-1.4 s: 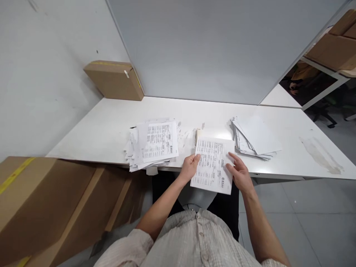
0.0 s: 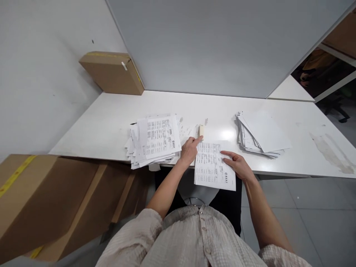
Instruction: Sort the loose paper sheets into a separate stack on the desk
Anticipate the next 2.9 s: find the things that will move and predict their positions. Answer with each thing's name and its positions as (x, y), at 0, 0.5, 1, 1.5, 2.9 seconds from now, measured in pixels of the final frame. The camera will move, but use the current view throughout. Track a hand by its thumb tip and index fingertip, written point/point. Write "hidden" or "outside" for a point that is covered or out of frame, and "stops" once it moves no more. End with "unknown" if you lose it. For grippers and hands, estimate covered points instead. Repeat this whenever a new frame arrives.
printed paper sheets: (214, 165) (174, 144) (161, 140) stops
white paper sheet with blank back: (264, 131) (264, 131) (264, 131) (260, 128) (256, 128)
right hand: (225, 159)/(222, 153) (190, 133)/(185, 127) (194, 130)/(193, 122) (252, 136)/(258, 134) (263, 133)/(260, 134)

